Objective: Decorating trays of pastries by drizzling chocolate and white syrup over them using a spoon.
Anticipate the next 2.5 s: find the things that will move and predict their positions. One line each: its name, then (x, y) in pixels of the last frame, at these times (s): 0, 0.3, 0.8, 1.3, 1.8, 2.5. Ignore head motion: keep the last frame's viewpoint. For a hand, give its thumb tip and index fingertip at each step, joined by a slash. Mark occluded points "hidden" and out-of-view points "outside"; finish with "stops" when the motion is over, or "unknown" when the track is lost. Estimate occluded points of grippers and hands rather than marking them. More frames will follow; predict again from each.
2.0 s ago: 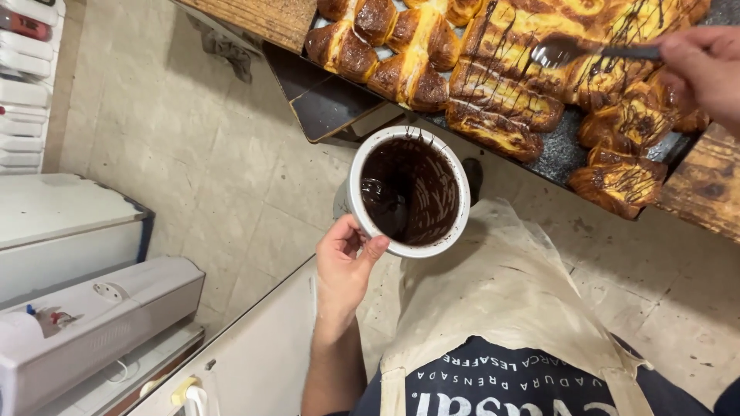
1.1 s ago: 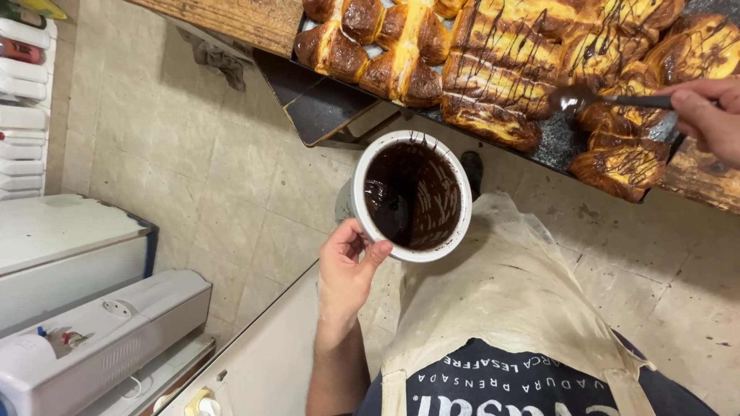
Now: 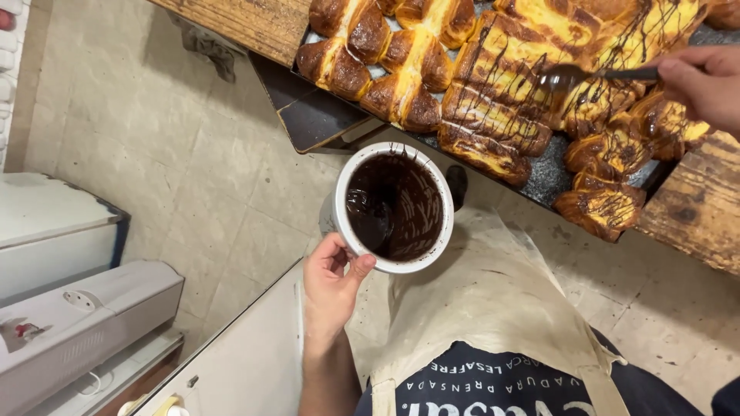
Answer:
white tub of chocolate: (391, 208) (385, 203) (378, 203) (374, 205) (387, 218) (424, 224)
black-handled spoon: (604, 74) (588, 56) (554, 26) (526, 67) (517, 133) (545, 202)
left hand: (374, 255)/(360, 258) (370, 252)/(357, 254) (366, 251)/(352, 255) (360, 252)/(350, 254) (373, 257)/(365, 254) (411, 258)/(398, 257)
right hand: (666, 69)/(650, 71) (647, 44)/(634, 56) (605, 4)/(601, 12) (572, 56)/(564, 74) (555, 124)/(552, 137) (596, 217)/(584, 205)

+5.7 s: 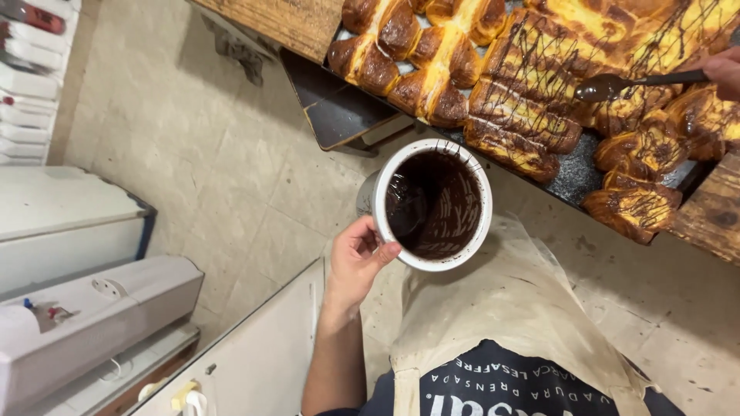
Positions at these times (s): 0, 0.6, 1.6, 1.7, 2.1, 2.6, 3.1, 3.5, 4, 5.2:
white tub of chocolate: (428, 205) (460, 202) outside outside outside outside outside outside outside outside
black-handled spoon: (642, 81) (617, 157) outside outside outside outside outside outside hidden outside
left hand: (401, 245)/(391, 239) (420, 235)/(411, 222) outside outside outside outside outside outside outside outside
right hand: (697, 67)/(688, 80) (656, 180)/(627, 171) outside outside outside outside outside outside outside outside

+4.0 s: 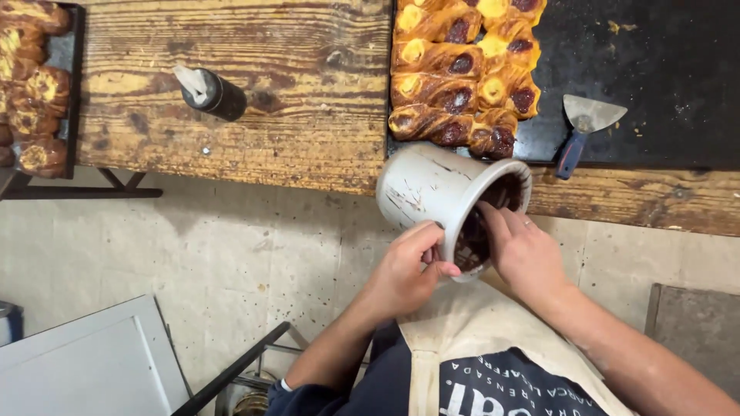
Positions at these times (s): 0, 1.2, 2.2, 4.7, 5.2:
white tub of chocolate: (457, 208) (465, 160) (407, 169) (400, 162) (398, 165)
left hand: (463, 269)/(438, 259) (461, 207)/(447, 201) (408, 213)/(398, 213) (399, 206)/(389, 209) (399, 206)/(389, 210)
right hand: (487, 228)/(483, 209) outside outside unknown

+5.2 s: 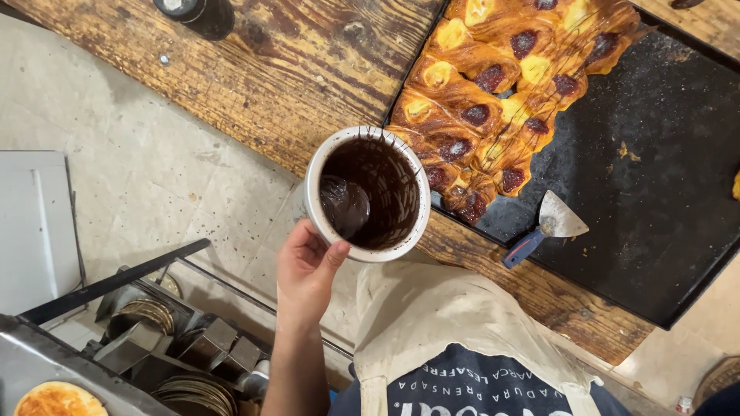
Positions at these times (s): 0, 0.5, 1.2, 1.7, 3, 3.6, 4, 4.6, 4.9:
white tub of chocolate: (367, 194) (372, 195) (342, 212) (314, 223) (322, 233) (376, 234) (360, 228) (377, 217) (420, 217)
black-handled spoon: hidden (669, 49) (614, 108) (579, 142) (541, 233) (419, 230) (385, 223) (395, 202) (458, 203)
left hand: (350, 239)/(338, 235) (346, 244)/(338, 232) (310, 257)/(303, 248) (279, 265)/(273, 257) (280, 274)/(276, 260) (365, 285)/(344, 276) (354, 287)/(330, 277) (342, 268)/(337, 244) (377, 254)/(361, 240)

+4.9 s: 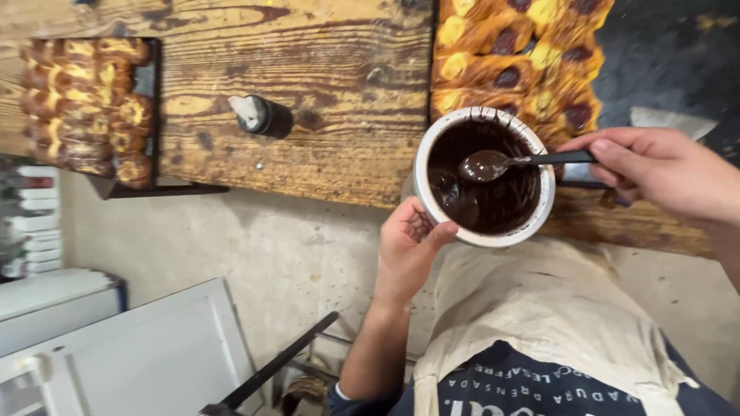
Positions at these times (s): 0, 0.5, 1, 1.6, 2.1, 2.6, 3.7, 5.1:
white tub of chocolate: (482, 178) (476, 173) (443, 184) (442, 188) (438, 200) (430, 218) (428, 239) (500, 276)
black-handled spoon: (527, 161) outside outside outside outside outside (620, 140) (656, 28)
left hand: (456, 226)/(439, 222) (459, 228)/(446, 219) (431, 238)/(419, 231) (430, 243)/(418, 236) (421, 254)/(412, 249) (412, 270)/(401, 258) (402, 288)/(395, 277) (498, 333)/(484, 319)
right hand: (592, 144)/(560, 158) outside outside outside outside outside (679, 150)/(653, 147) outside/(697, 11)

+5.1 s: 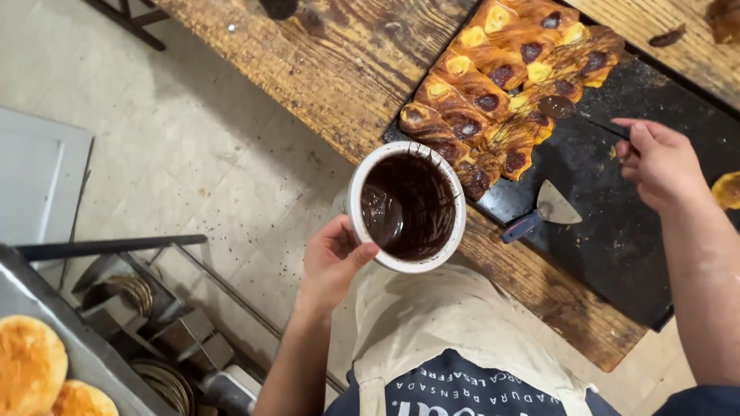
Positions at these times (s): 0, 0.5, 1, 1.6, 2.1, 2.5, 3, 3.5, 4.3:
white tub of chocolate: (404, 207) (437, 211) (419, 221) (222, 214) outside outside outside outside outside
black-handled spoon: (590, 119) (542, 208) hidden hidden hidden hidden hidden hidden hidden
left hand: (376, 248)/(369, 238) (428, 244)/(407, 250) (421, 255)/(401, 251) (224, 243)/(222, 257) outside/(6, 181) outside outside outside outside
right hand: (635, 124)/(615, 123) (599, 217)/(570, 208) (431, 223)/(437, 222) (250, 177)/(246, 170) (229, 130)/(234, 135) outside/(13, 10) outside outside outside

